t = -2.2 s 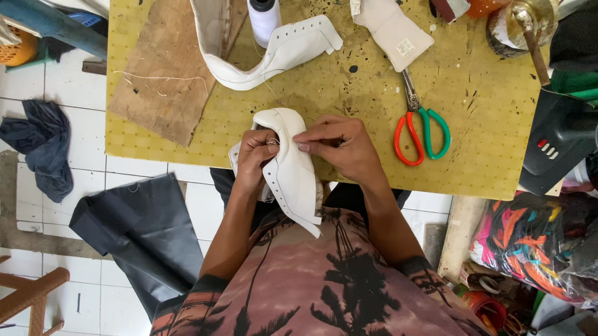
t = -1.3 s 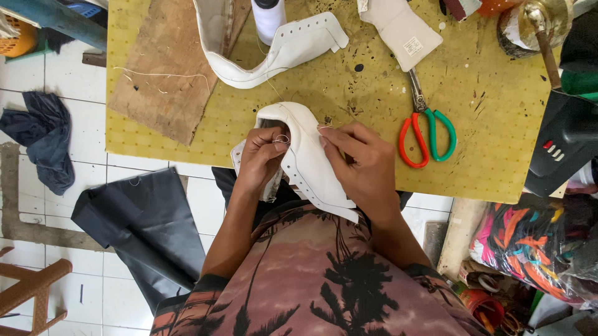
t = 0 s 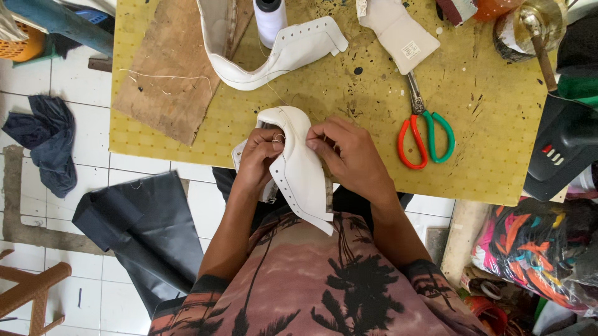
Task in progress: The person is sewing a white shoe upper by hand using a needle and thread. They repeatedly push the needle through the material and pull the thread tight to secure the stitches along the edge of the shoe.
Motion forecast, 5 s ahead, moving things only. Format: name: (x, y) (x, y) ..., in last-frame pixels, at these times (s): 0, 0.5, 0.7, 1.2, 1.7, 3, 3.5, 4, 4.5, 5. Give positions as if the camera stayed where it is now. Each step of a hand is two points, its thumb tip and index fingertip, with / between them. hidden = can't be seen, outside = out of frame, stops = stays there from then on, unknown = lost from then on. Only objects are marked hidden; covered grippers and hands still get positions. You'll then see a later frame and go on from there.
white shoe upper: (297, 161) (298, 160) (298, 164) (302, 154) (309, 158) (301, 164) (297, 160) (311, 152) (301, 135) (295, 139)
sewing needle with white thread: (309, 141) (426, 138) (384, 132) (384, 132) (384, 132) (320, 159) (318, 157) (335, 153) (363, 148) (300, 142)
left hand: (283, 147)/(271, 155) (279, 150)/(265, 154) (279, 155)/(266, 162) (261, 132)/(258, 147) (303, 153)/(311, 142) (302, 156)/(307, 141) (297, 151)/(301, 141) (313, 148)/(311, 147) (303, 148)/(302, 148) (310, 156)/(305, 155)
right hand: (310, 140)/(307, 140) (441, 138)/(440, 134) (343, 146)/(351, 115) (311, 159)/(318, 131) (319, 158)/(321, 138) (323, 174)/(319, 177) (318, 171)/(313, 176) (333, 157)/(333, 159) (370, 152)/(356, 129) (322, 163)/(309, 150)

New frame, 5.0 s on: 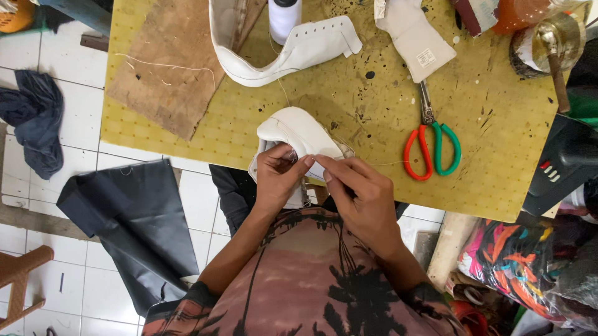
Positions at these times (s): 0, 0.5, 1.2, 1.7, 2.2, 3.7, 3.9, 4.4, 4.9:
white shoe upper: (299, 142) (299, 144) (299, 151) (300, 150) (299, 150) (320, 161) (318, 159) stops
sewing needle with white thread: (318, 160) (325, 158) (324, 168) (324, 167) (324, 167) (341, 163) (336, 164) stops
left hand: (312, 159)/(308, 158) (314, 160)/(308, 158) (324, 169)/(314, 173) (324, 169)/(313, 173) (324, 167)/(315, 170) (311, 167)/(317, 169) (284, 149)/(290, 152) (302, 155)/(302, 162) (316, 163)/(316, 177)
right hand: (327, 170)/(315, 156) (334, 165)/(322, 155) (336, 173)/(322, 165) (336, 173)/(320, 166) (334, 175)/(322, 167) (348, 166)/(351, 168) (343, 168)/(344, 168) stops

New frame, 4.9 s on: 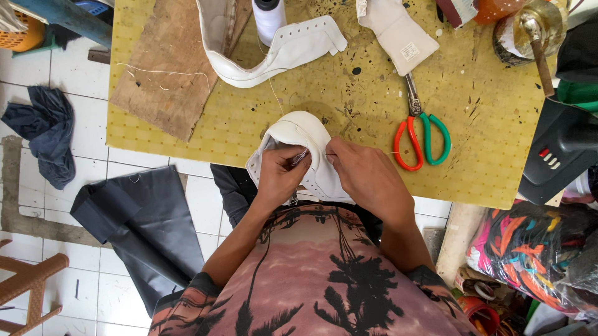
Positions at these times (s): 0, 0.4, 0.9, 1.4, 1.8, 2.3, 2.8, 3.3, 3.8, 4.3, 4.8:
sewing needle with white thread: (328, 155) (326, 153) (329, 158) (336, 153) (342, 152) (344, 148) (345, 155) (344, 154) (331, 147) (339, 166) (417, 143)
left hand: (309, 158)/(309, 171) (311, 158)/(311, 168) (307, 152)/(315, 156) (309, 153)/(306, 173) (322, 166)/(307, 171) (322, 165)/(313, 165) (322, 163)/(310, 169) (320, 158)/(308, 171) (318, 164)/(307, 174) (318, 167)/(302, 173) (309, 163)/(309, 161)
right hand: (336, 158)/(334, 160) (335, 152)/(333, 159) (337, 160)/(336, 165) (344, 150)/(342, 153) (349, 147)/(345, 154) (334, 152)/(344, 129) (345, 163)/(355, 149) (347, 155)/(345, 155) (336, 149)/(333, 151) (338, 164)/(339, 164) (432, 138)/(426, 135)

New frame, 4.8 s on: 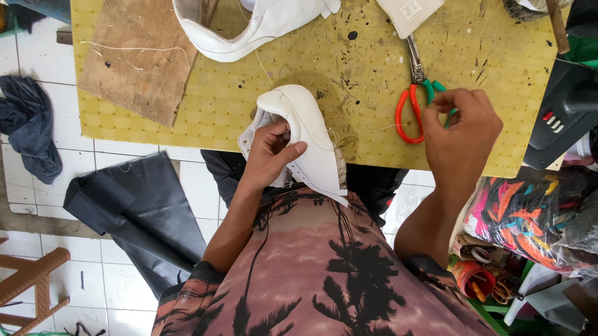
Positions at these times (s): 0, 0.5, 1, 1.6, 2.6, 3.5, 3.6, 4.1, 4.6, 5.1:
white shoe upper: (306, 136) (306, 137) (305, 137) (310, 137) (305, 138) (305, 135) (309, 138) (309, 150) (307, 154) (304, 152)
sewing needle with white thread: (420, 114) (336, 135) (324, 137) (335, 152) (428, 107) (326, 138) (326, 141) (338, 144) (336, 157) (337, 156)
left hand: (305, 143)/(305, 140) (305, 148)/(301, 144) (314, 149)/(305, 150) (315, 148)/(304, 154) (303, 141)/(305, 132) (244, 129)/(251, 140) (237, 128)/(248, 127) (295, 155)/(304, 138) (301, 165)/(306, 142) (301, 159)/(300, 137)
right hand: (437, 108)/(431, 105) (342, 139)/(336, 135) (325, 142)/(321, 132) (334, 159)/(338, 168) (439, 108)/(438, 105) (323, 142)/(326, 131) (324, 141)/(327, 138) (339, 142)/(337, 147) (336, 156)/(333, 161) (340, 155)/(334, 160)

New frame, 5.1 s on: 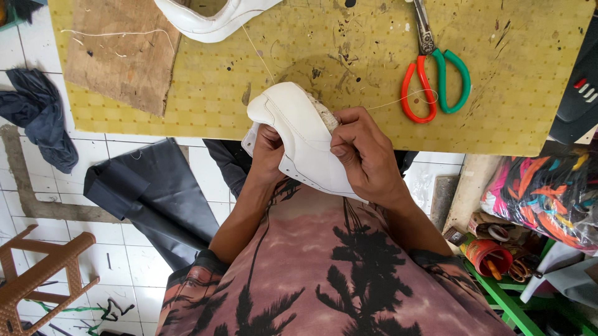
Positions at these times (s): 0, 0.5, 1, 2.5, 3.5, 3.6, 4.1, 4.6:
white shoe upper: (301, 136) (301, 136) (282, 105) (271, 112) (272, 112) (272, 113) (274, 113) (276, 119)
sewing needle with white thread: (334, 142) (333, 139) (317, 123) (296, 125) stops
left hand: (300, 144)/(299, 119) (296, 139)/(295, 124) (294, 137)/(291, 116) (272, 129)/(281, 126) (274, 131)/(283, 129) (276, 131)/(284, 131) (285, 138)/(290, 143) (258, 118)/(277, 105)
right hand: (337, 140)/(331, 146) (336, 139)/(334, 145) (318, 119)/(317, 123) (302, 129)/(290, 122) (307, 129)/(293, 128) (305, 128)/(294, 128) (302, 124)/(306, 137) (304, 117)/(302, 127)

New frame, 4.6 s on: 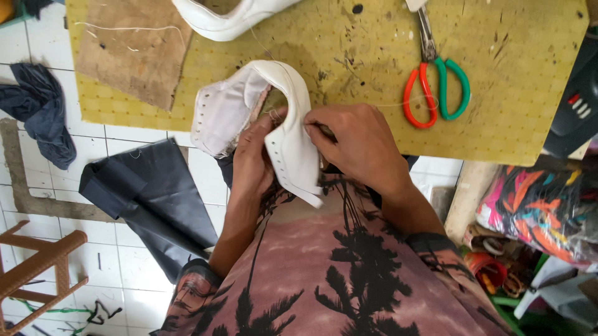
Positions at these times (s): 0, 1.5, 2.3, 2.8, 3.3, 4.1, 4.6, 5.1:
white shoe upper: (283, 121) (298, 121) (303, 123) (304, 125) (299, 120) stops
sewing needle with white thread: (306, 123) (320, 116) (327, 120) (326, 121) (325, 124) (326, 118) (322, 116) (332, 113)
left hand: (266, 120)/(284, 109) (306, 110)/(313, 110) (306, 121)/(311, 122) (298, 114)/(306, 129) (323, 129)/(312, 132) (316, 126)/(309, 124) (320, 122)/(309, 117) (319, 123)/(298, 121)
right hand: (311, 119)/(309, 129) (328, 120)/(329, 124) (332, 117)/(331, 123) (329, 122)/(328, 123) (329, 122)/(325, 120) (330, 123)/(331, 121) (323, 116)/(322, 108) (342, 107)/(342, 120)

